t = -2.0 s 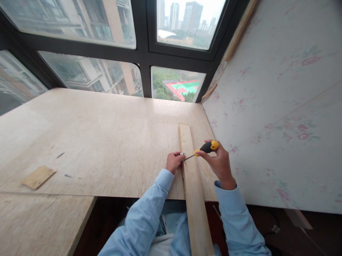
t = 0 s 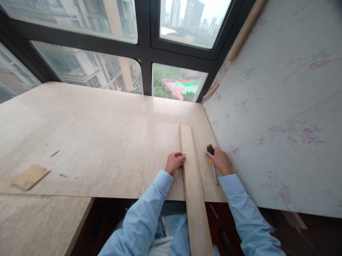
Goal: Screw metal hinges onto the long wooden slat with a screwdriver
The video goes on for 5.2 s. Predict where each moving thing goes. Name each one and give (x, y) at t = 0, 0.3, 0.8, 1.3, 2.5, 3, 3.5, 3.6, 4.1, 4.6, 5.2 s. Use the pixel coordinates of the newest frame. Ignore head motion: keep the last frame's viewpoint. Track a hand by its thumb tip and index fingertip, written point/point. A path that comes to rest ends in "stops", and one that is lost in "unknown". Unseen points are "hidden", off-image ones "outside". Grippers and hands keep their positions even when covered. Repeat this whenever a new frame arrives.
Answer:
small wooden block: (31, 177) (31, 177) (31, 177) (31, 177) (31, 177) (32, 177) (34, 177) (32, 178) (42, 165) (152, 153) (172, 154)
left hand: (188, 158)/(185, 155) (187, 159)/(186, 155) (188, 158)/(187, 152) (192, 156)/(192, 153) (169, 154)/(168, 152) (47, 171)/(41, 156) (43, 184)/(25, 172) (42, 184)/(22, 175) (51, 163)/(46, 160) (154, 153)/(152, 152) (175, 153)/(172, 151)
right hand: (206, 152)/(211, 153) (206, 152)/(210, 153) (208, 157)/(213, 153) (188, 171)/(198, 154) (189, 170)/(196, 157) unknown

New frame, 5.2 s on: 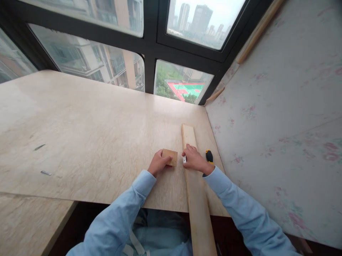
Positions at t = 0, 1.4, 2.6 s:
small wooden block: (170, 157) (177, 159) (177, 159)
left hand: (172, 157)/(169, 154) (183, 157)/(181, 154) (185, 158)/(181, 155)

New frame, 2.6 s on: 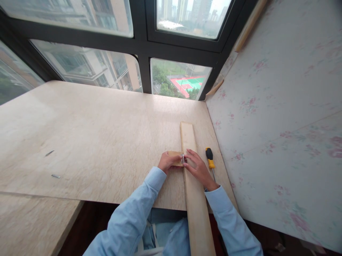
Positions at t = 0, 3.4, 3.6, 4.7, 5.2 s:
metal screw: (56, 176) (115, 153) (164, 146) (182, 155) (183, 156)
right hand: (185, 163)/(183, 156) (111, 153)/(115, 151) (164, 144)/(166, 145) (184, 156)/(183, 157) (185, 157)/(182, 154)

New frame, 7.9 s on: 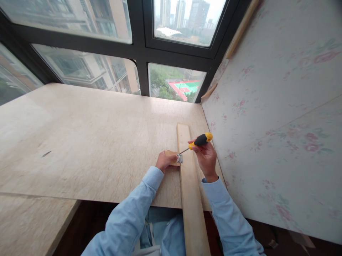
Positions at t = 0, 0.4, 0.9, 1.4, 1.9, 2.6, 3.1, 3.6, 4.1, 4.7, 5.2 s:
right hand: (193, 146)/(195, 143) (186, 148)/(194, 140) (188, 147)/(195, 144) (192, 148)/(195, 139) (189, 148)/(193, 138) (187, 147)/(195, 137) (185, 146)/(197, 134) (184, 147)/(196, 134) (184, 147)/(197, 132) (187, 149)/(193, 132) (187, 148)/(196, 132)

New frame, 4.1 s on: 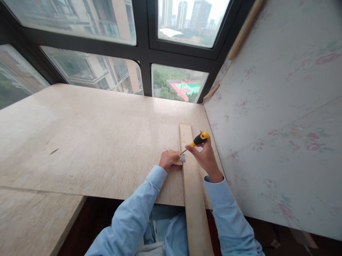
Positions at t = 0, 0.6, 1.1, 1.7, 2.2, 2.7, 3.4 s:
black and yellow screwdriver: (196, 142) (195, 144) (195, 143) (194, 143) (195, 144) (197, 144) (209, 159)
right hand: (187, 146)/(199, 132) (190, 148)/(196, 131) (190, 147)/(198, 132) (184, 146)/(197, 133) (186, 144)/(200, 132) (188, 144)/(200, 135) (202, 154)/(208, 153)

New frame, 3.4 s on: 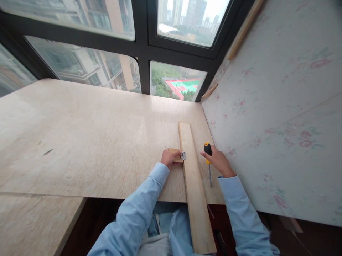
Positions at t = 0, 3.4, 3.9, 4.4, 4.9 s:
metal screw: (48, 152) (48, 157) (59, 157) (163, 141) (184, 155)
right hand: (202, 152)/(208, 151) (65, 157)/(59, 157) (81, 151)/(84, 149) (169, 141)/(170, 139) (185, 157)/(184, 155)

